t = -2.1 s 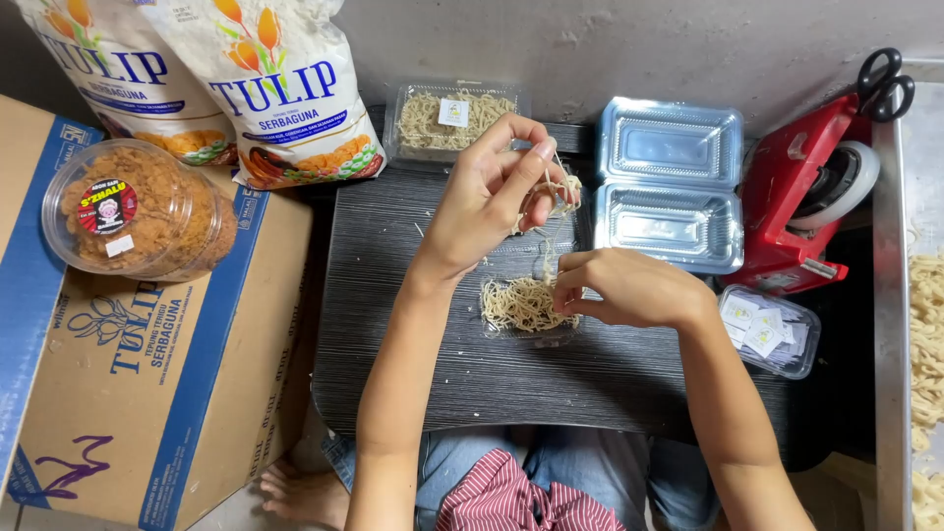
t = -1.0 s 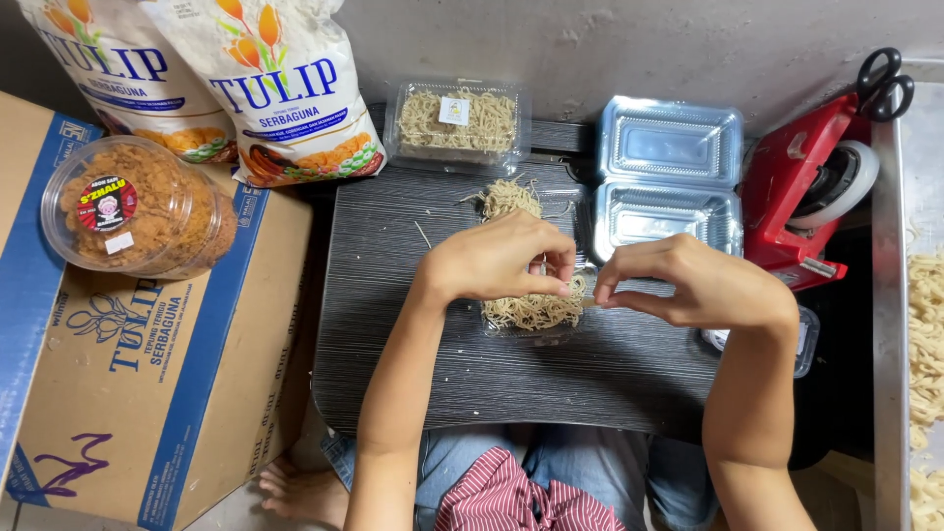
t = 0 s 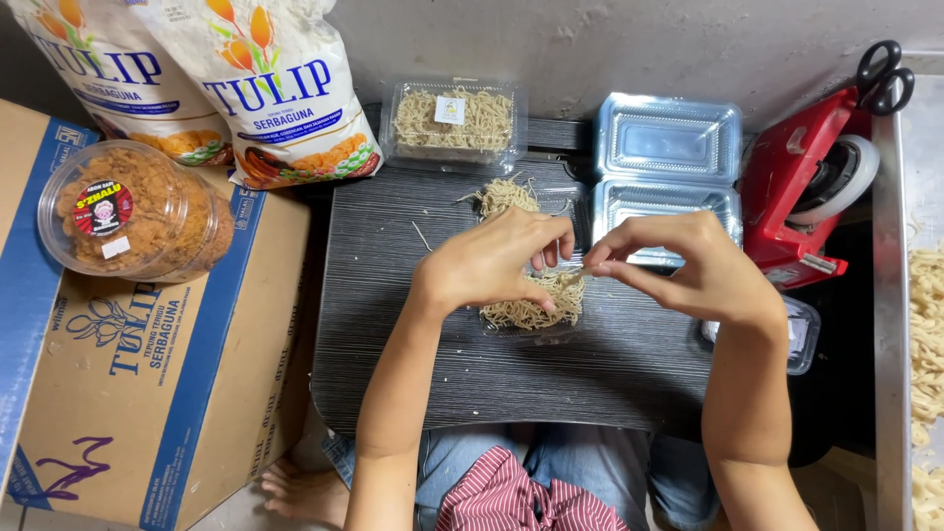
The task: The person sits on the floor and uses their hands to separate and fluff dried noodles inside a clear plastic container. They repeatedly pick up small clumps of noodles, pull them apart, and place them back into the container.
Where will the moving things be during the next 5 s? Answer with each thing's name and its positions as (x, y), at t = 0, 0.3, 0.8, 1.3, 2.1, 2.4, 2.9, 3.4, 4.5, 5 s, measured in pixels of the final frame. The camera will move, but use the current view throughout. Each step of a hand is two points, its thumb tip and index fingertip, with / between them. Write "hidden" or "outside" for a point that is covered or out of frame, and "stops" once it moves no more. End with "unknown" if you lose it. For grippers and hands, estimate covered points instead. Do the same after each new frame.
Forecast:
small bunch of noodle strands: (575, 274) (597, 251) (588, 245) (587, 233) (559, 225) (583, 220) (597, 213) (565, 233) (571, 239) (579, 235)
left hand: (553, 320)/(557, 265) (589, 270)/(590, 263) (584, 246)/(590, 249) (571, 229)/(575, 233) (553, 203)/(563, 209) (575, 206)/(591, 211) (589, 241)/(604, 207) (569, 246)/(583, 224) (549, 252)/(594, 214) (555, 248)/(597, 209)
right hand: (599, 273)/(588, 265) (613, 233)/(612, 215) (603, 245)/(612, 169) (611, 243)/(611, 170) (570, 254)/(568, 245) (589, 230)/(591, 223) (602, 220)/(608, 221) (636, 220)/(635, 223) (569, 249)/(570, 246) (584, 245)/(601, 245)

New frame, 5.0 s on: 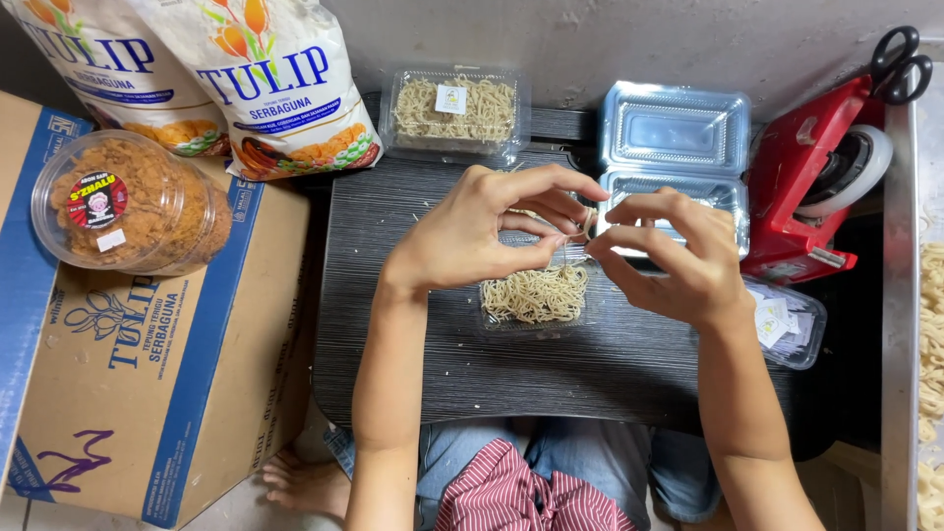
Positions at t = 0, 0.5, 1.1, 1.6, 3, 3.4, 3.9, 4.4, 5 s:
small bunch of noodle strands: (584, 229) (587, 236) (587, 224) (585, 201) hidden hidden (561, 196) (550, 173) (583, 189)
left hand: (559, 242)/(603, 202) (512, 241)/(565, 209) (472, 225)/(502, 236) (471, 153)/(462, 184) (469, 242)/(474, 229) (461, 235)/(468, 225) (546, 200)/(562, 177) (547, 162)/(546, 146) (575, 188)/(575, 169)
right hand: (589, 239)/(607, 239) (707, 231)/(709, 230) (755, 193)/(749, 191) (679, 177)/(677, 176) (548, 270)/(550, 257) (556, 297)/(556, 300) (543, 243)/(554, 217) (540, 258)/(548, 257) (573, 209)/(575, 198)

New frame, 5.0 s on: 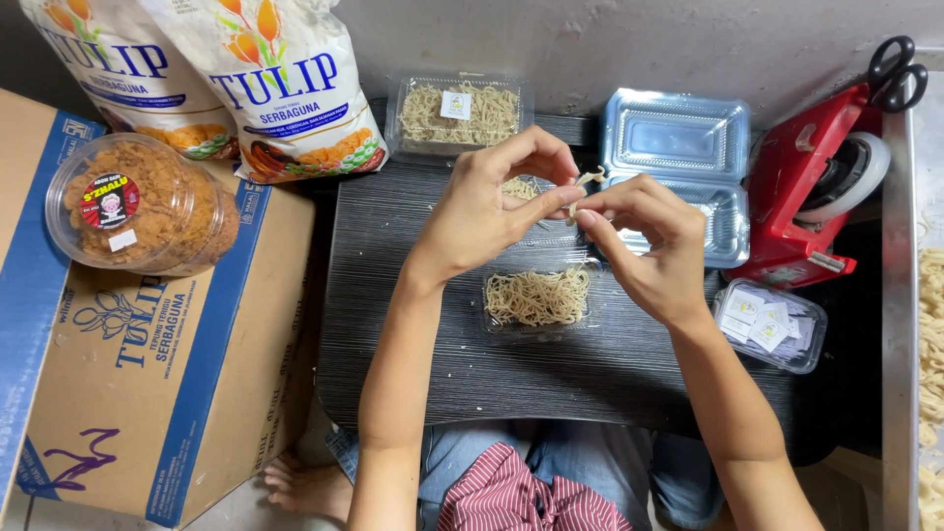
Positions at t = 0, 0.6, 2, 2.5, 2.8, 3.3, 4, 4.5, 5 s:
small bunch of noodle strands: (584, 192) (591, 198) (588, 216) (588, 210) (591, 215) (586, 223) (581, 203) (563, 229) (587, 237)
left hand: (576, 190)/(577, 172) (577, 205)/(588, 166) (533, 281)/(537, 256) (591, 222)/(597, 191) (587, 203)/(601, 185) (590, 207)/(609, 176) (583, 196)/(592, 168) (572, 186)/(580, 165) (589, 269)/(599, 213)
right hand: (574, 212)/(577, 200) (592, 203)/(593, 202) (595, 212)/(592, 195) (592, 219)/(591, 200) (598, 212)/(590, 214) (595, 214)/(612, 189) (602, 200)/(594, 214) (577, 235)/(577, 242) (601, 209)/(602, 210)

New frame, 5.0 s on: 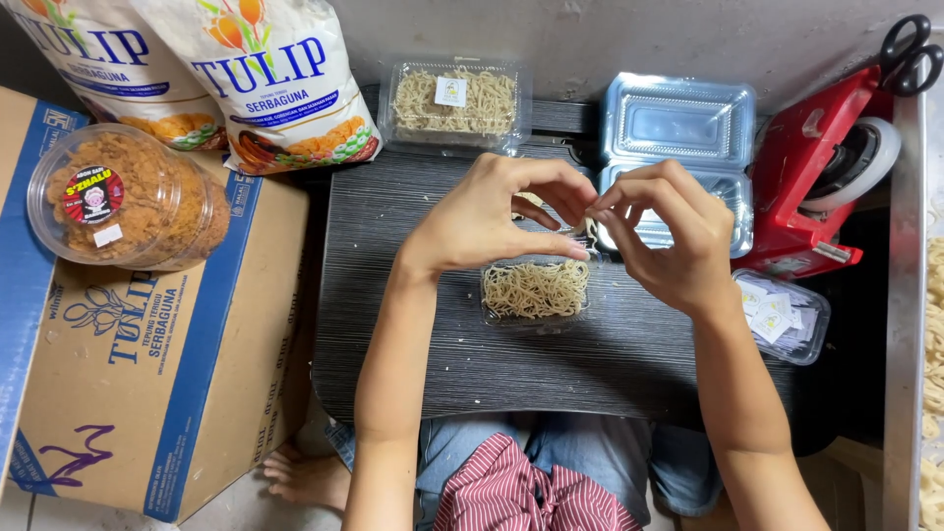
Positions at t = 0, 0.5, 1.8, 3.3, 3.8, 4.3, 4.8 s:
small bunch of noodle strands: (587, 229) (580, 184) (586, 196) (568, 198) (558, 173) (573, 183) (549, 175)
left hand: (590, 262)/(600, 204) (584, 162)/(596, 150) (594, 169)/(602, 139) (569, 148)/(570, 133) (556, 137)/(553, 120) (580, 168)/(580, 150) (547, 138)/(545, 123)
right hand: (602, 200)/(603, 200) (611, 195)/(610, 200) (607, 193)/(608, 195) (564, 240)/(573, 241) (551, 282)/(545, 275) (567, 216)/(572, 213) (540, 286)/(545, 287)

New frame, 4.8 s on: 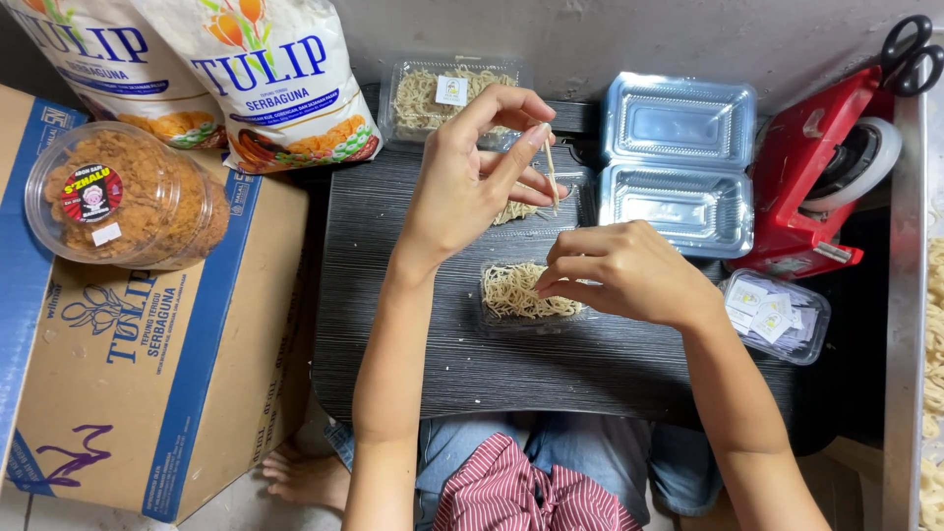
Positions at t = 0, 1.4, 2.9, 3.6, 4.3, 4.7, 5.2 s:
clump of dried noodles: (515, 207) (515, 207) (515, 207) (515, 207) (483, 227) (476, 237) (459, 256)
small bunch of noodle strands: (552, 174) (582, 189) (651, 210) (550, 297) hidden hidden hidden
left hand: (550, 137)/(548, 122) (589, 208)/(586, 134) (516, 218)/(562, 197) (507, 289)/(533, 301) (470, 219)/(496, 179) (480, 227)/(479, 201) (496, 227)/(490, 196)
right hand: (541, 286)/(546, 287) (592, 216)/(598, 222) (830, 199)/(802, 215) (569, 268)/(561, 260) (530, 202)/(526, 191) (494, 248)/(494, 207) (508, 231)/(514, 200)

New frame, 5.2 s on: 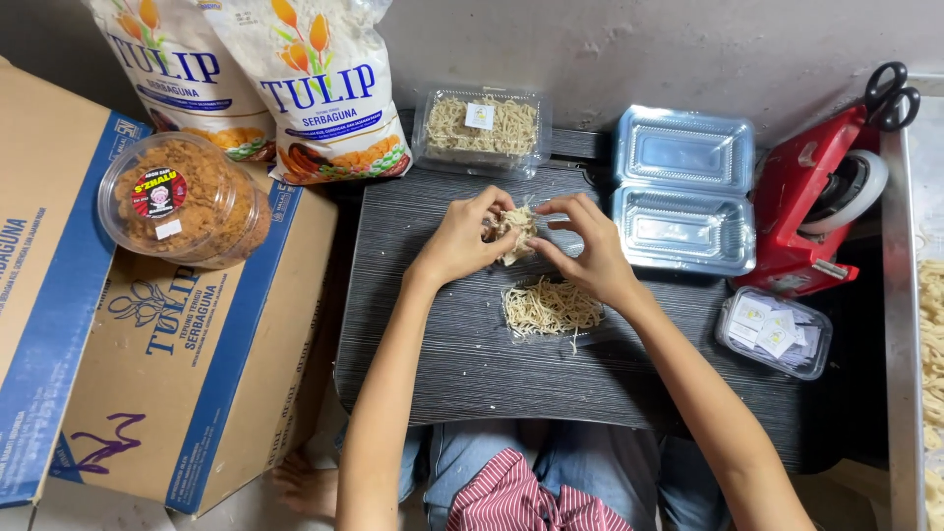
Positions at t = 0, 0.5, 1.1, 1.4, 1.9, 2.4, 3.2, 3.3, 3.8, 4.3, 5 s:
clump of dried noodles: (512, 232) (544, 243) (554, 235) (553, 238) (552, 237) (533, 223) (534, 226) (534, 227) (531, 232) (534, 227) (543, 212)
left hand: (517, 237)/(512, 210) (519, 240)/(527, 216) (537, 236)/(531, 207) (533, 242)/(539, 218) (546, 256)/(536, 233) (537, 245)/(509, 232) (541, 250)/(531, 222) (542, 251)/(533, 224) (545, 252)/(542, 233) (541, 249)/(544, 231) (547, 237)/(541, 204)
right hand: (529, 242)/(535, 212) (545, 254)/(559, 213) (568, 239)/(574, 206) (566, 239)/(572, 207) (565, 231)/(562, 211) (550, 244)/(556, 217) (563, 241)/(557, 235) (563, 244)/(561, 238) (545, 252)/(555, 226) (560, 245)/(560, 236) (551, 244)/(544, 252)

